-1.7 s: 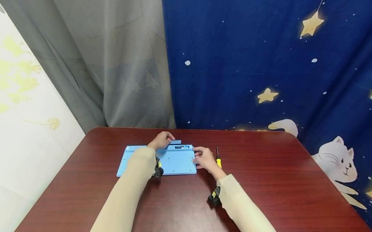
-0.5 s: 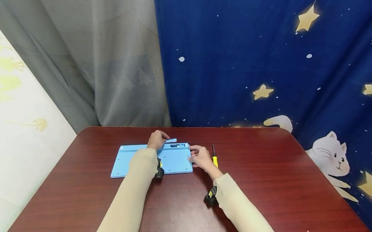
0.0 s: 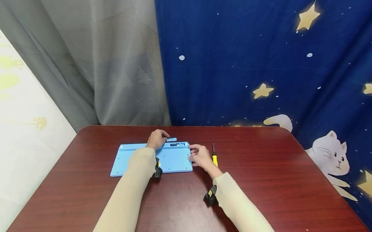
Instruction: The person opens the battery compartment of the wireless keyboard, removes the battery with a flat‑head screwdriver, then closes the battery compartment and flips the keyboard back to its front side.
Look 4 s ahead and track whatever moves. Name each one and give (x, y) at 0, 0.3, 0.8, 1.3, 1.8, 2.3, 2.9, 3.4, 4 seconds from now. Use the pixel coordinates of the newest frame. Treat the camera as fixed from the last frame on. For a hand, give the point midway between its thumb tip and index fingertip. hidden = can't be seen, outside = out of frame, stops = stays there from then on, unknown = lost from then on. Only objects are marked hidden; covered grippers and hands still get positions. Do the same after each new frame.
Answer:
left hand: (164, 138) (162, 138) (159, 142) (158, 146) stops
right hand: (185, 152) (185, 152) (185, 152) (185, 153) (187, 148) (200, 142) (211, 153) (211, 158) (210, 158)

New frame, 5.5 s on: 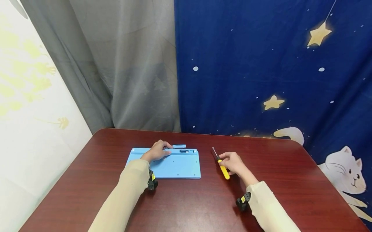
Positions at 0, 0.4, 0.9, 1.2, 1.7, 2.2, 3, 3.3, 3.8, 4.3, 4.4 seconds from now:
yellow-handled screwdriver: (220, 162) (218, 159) (214, 154) (213, 153) (210, 153) (206, 152) (206, 151) (206, 150) (204, 149) stops
right hand: (216, 162) (213, 158) (210, 154) (208, 152) (206, 152) (202, 153) (201, 152) (202, 151) (201, 150) stops

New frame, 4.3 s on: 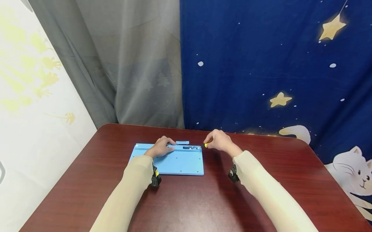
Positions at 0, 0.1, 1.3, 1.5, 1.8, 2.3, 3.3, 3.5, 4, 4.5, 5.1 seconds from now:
yellow-handled screwdriver: (207, 145) (207, 145) (206, 142) (207, 142) (208, 141) (205, 141) (202, 138) (204, 139) (208, 142) (208, 144) (208, 152)
right hand: (203, 145) (203, 145) (202, 142) (203, 142) (204, 142) (201, 141) (199, 137) (199, 139) (204, 143) (204, 145) (203, 153)

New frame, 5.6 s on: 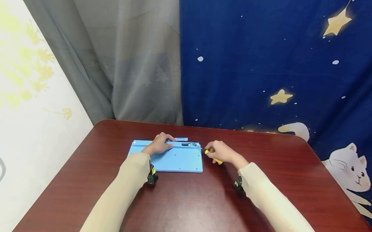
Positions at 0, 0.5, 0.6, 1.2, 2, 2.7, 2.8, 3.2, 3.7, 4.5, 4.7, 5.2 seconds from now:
yellow-handled screwdriver: (208, 153) (212, 152) (212, 152) (218, 155) (222, 157) (224, 160) stops
left hand: (171, 144) (178, 144) (180, 144) (185, 146) stops
right hand: (203, 153) (207, 153) (207, 153) (213, 154) (218, 156) (219, 159) (220, 159) (220, 158) (221, 155) (198, 156) (195, 157) (195, 157)

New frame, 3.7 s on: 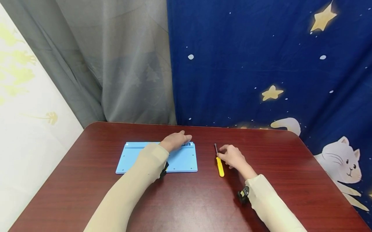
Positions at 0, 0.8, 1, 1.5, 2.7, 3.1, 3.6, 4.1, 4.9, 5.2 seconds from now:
left hand: (181, 143) (179, 144) (180, 144) (180, 143) (179, 139) (175, 139) (168, 138) (163, 138) (159, 140) (159, 140)
right hand: (215, 153) (193, 155) (189, 156) stops

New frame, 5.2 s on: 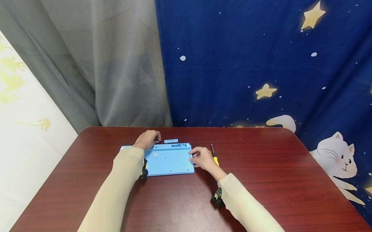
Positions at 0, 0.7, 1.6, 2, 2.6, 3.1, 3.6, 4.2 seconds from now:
right hand: (186, 157) (185, 158) (185, 158) (185, 158) (185, 156) (180, 145) (178, 136) (173, 137)

